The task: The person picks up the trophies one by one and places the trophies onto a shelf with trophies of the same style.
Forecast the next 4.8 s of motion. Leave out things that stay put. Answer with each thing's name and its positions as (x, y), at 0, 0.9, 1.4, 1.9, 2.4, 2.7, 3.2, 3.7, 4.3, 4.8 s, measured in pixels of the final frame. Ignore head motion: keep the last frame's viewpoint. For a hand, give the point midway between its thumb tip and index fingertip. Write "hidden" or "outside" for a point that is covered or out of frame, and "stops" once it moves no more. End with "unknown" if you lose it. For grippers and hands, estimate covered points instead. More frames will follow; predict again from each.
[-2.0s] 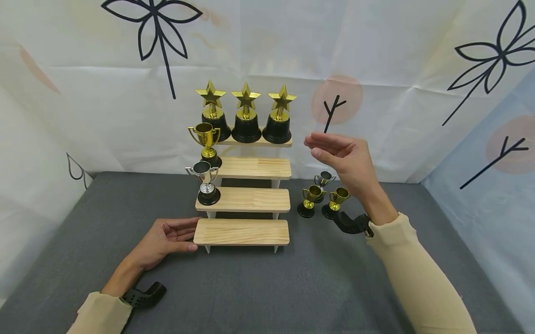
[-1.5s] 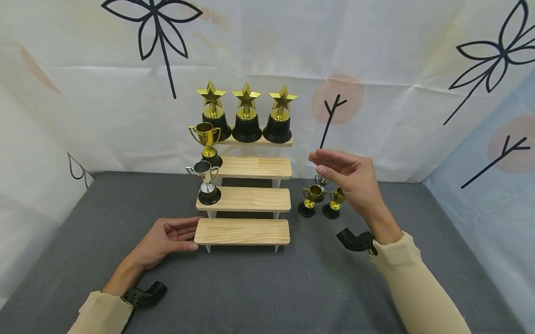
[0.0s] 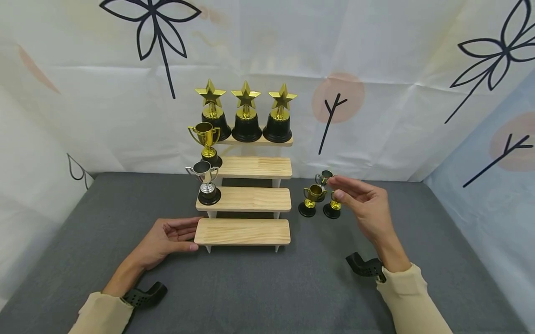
small gold cup trophy: (336, 203) (336, 203) (336, 203) (336, 203) (336, 203) (336, 202) (339, 201) (345, 196) (346, 194) (342, 195)
right hand: (335, 186) (352, 183) (345, 190) (341, 194) (339, 194) (339, 195) (343, 193) (348, 187) (351, 185) (346, 187)

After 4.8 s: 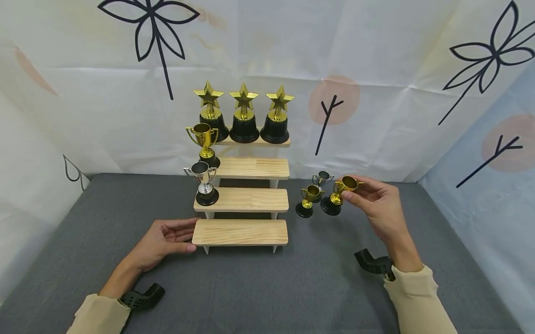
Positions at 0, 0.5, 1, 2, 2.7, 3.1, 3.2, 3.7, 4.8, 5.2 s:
small gold cup trophy: (339, 195) (333, 195) (324, 181) (296, 164) (274, 156) (260, 153) (259, 153) (249, 151) (245, 151) (244, 151)
right hand: (343, 187) (337, 186) (328, 171) (299, 151) (275, 142) (260, 139) (258, 138) (248, 137) (240, 137) (243, 139)

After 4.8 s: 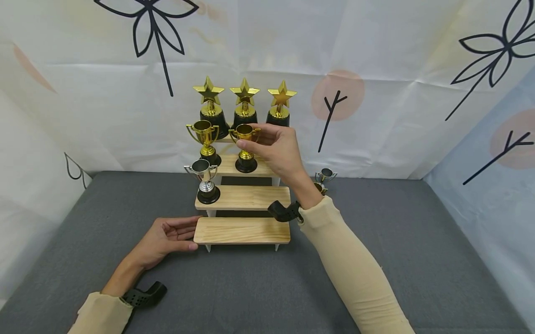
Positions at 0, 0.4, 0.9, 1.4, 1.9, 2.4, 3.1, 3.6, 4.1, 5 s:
small gold cup trophy: (318, 188) (318, 188) (318, 188) (318, 188) (318, 188) (318, 188) (318, 188) (318, 188) (318, 188) (309, 199)
right hand: (241, 134) (244, 136) (255, 141) (270, 152) (290, 165) (305, 178) (322, 178) (321, 179) (316, 184) (309, 191)

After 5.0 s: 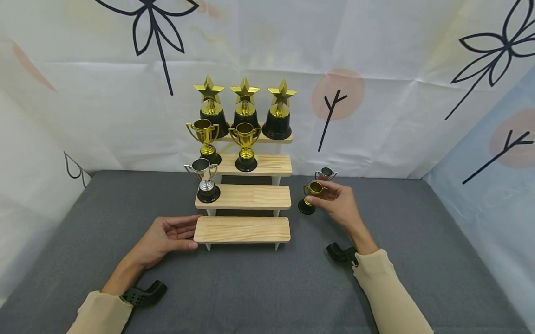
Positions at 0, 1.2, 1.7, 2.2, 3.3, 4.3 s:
small gold cup trophy: (310, 198) (312, 197) (316, 191) (320, 188) (321, 184) (306, 160)
right hand: (309, 191) (310, 190) (313, 186) (316, 182) (320, 179) (304, 154)

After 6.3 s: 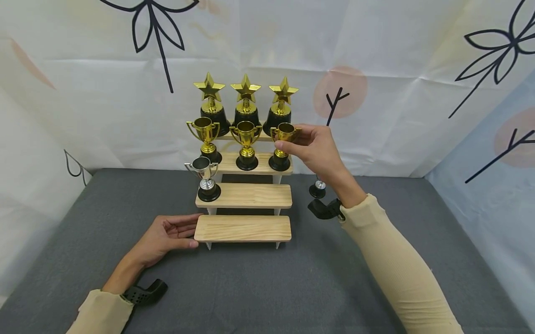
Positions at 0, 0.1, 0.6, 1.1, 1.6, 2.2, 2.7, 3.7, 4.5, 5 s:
right hand: (275, 139) (275, 139) (276, 140) (282, 143) (298, 151) (306, 169) (310, 173) (341, 163) (330, 171) (325, 172)

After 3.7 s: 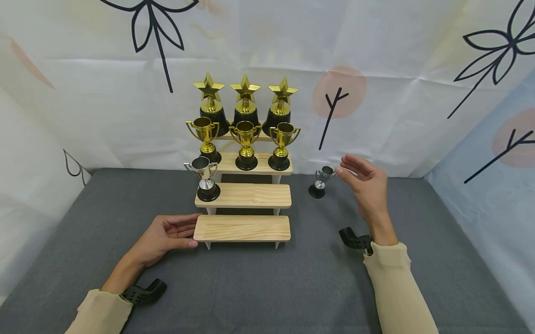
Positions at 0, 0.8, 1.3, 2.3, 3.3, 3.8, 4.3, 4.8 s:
small silver cup trophy: (322, 182) (322, 182) (321, 181) (319, 182) (325, 176) (323, 176) (313, 180) (298, 186)
right hand: (340, 163) (330, 171) (325, 172) (324, 174) (330, 166) (332, 163) (328, 166) (314, 173)

